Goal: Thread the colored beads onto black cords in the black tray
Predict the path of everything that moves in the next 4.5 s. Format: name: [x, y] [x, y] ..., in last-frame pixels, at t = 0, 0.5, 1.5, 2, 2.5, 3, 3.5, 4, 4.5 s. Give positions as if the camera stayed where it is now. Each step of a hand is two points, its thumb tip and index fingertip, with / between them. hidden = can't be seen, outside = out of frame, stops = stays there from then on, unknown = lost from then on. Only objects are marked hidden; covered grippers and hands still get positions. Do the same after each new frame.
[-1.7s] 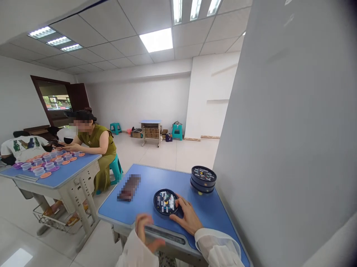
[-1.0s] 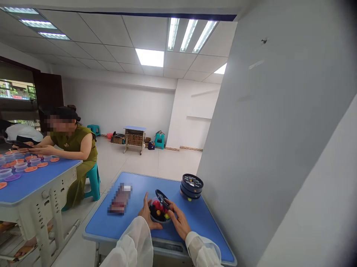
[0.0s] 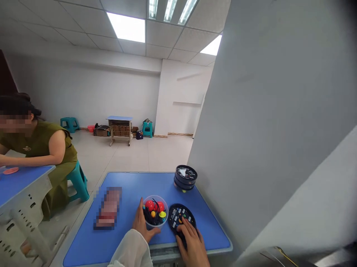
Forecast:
black round printed lid (tray): [182, 220] [154, 207] [151, 213] stops
clear tub of colored beads: [155, 211] [141, 226] [186, 208] stops
short black center post: hidden hidden hidden [185, 194] [158, 202] [154, 201] [149, 209] [148, 204] [152, 203]
left hand: [157, 228]/[139, 196] [142, 243]/[122, 213] [144, 229]/[145, 219] [145, 229]/[146, 219] [146, 229]/[147, 218] [147, 230]/[147, 219] [142, 222]/[146, 214] [148, 201]/[151, 198] [151, 201]/[153, 203]
right hand: [179, 236]/[174, 229] [158, 225]/[151, 213] [185, 208]/[185, 207] [181, 194]/[179, 199] [153, 203]/[154, 203] [149, 203]/[151, 205] [148, 204]/[149, 207] [151, 203]/[150, 208] [152, 201]/[151, 210]

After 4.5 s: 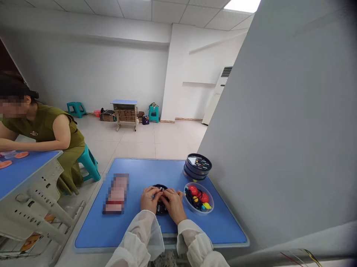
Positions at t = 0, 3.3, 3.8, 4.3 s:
black socket arm: hidden hidden [169, 224] [149, 244]
thin curved black rod: hidden hidden [179, 225] [171, 238]
left hand: [160, 190]/[162, 192] [153, 225]/[156, 219] [168, 227]/[171, 214] [142, 235]/[144, 231]

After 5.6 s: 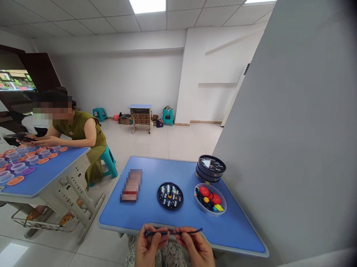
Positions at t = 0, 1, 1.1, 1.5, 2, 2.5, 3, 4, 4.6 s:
black socket arm: [157, 233] [159, 233] [159, 235] [162, 238] [163, 240] [174, 219] [172, 186] [175, 186] [166, 186]
thin curved black rod: [189, 232] [186, 232] [187, 232] [190, 235] [190, 236] [197, 215] [189, 180] [183, 173] [172, 174]
left hand: [159, 226]/[153, 229] [163, 229]/[161, 232] [163, 230]/[161, 232] [166, 232]/[163, 236] [169, 234]/[165, 238] [166, 221]/[164, 216] [168, 185]/[170, 184] [171, 187]/[173, 188] [163, 189]/[163, 192]
right hand: [182, 230]/[179, 228] [176, 230]/[175, 231] [176, 230]/[175, 233] [178, 233]/[177, 235] [179, 234]/[178, 239] [186, 215]/[183, 218] [190, 188]/[187, 181] [185, 210]/[178, 202] [178, 216]/[169, 203]

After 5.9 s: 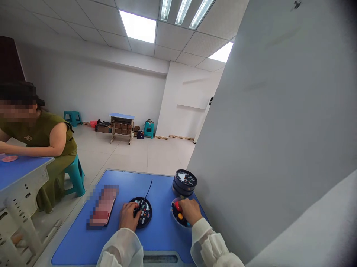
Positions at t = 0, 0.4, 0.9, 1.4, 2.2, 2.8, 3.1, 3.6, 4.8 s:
black socket arm: hidden hidden hidden hidden [177, 218] [147, 249] [146, 250] [149, 253] [137, 254]
thin curved black rod: hidden hidden hidden hidden hidden [184, 205] [183, 201] [186, 205] [173, 251]
left hand: [138, 209]/[139, 208] [138, 209]/[140, 208] [139, 207]/[140, 206] [139, 207]/[138, 199] [154, 231]/[156, 224] [140, 234]/[142, 239] [147, 242]/[142, 239] [153, 249]/[152, 248] [144, 248]/[140, 250]

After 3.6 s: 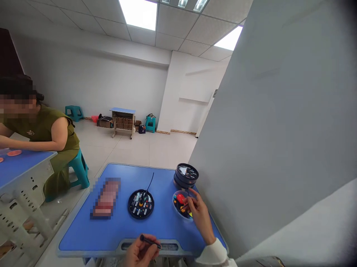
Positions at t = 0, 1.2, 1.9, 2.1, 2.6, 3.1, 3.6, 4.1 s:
black socket arm: [151, 242] [138, 244] [141, 250] [142, 250] [147, 230] [149, 220] [149, 206] [150, 191]
thin curved black rod: [187, 197] [174, 241] [176, 246] [176, 246] [174, 227] [171, 214] [168, 204] [168, 188]
left hand: [155, 239]/[153, 237] [145, 238]/[142, 239] [147, 244]/[145, 247] [149, 245]/[146, 246] [146, 230]/[143, 221] [141, 222]/[142, 215] [141, 204]/[142, 203] [144, 190]/[146, 189]
right hand: [188, 194]/[185, 190] [161, 238]/[159, 244] [161, 244]/[159, 246] [161, 244]/[160, 248] [161, 228]/[159, 229] [161, 216]/[159, 219] [160, 202]/[159, 200] [159, 187]/[157, 189]

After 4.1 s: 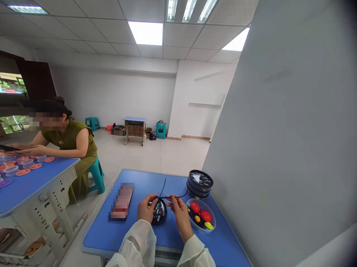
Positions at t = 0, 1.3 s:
thin curved black rod: [181, 195] [170, 192]
left hand: [157, 196]/[158, 196] [153, 203]/[154, 205]
right hand: [172, 194]/[170, 196] [163, 213]/[156, 199]

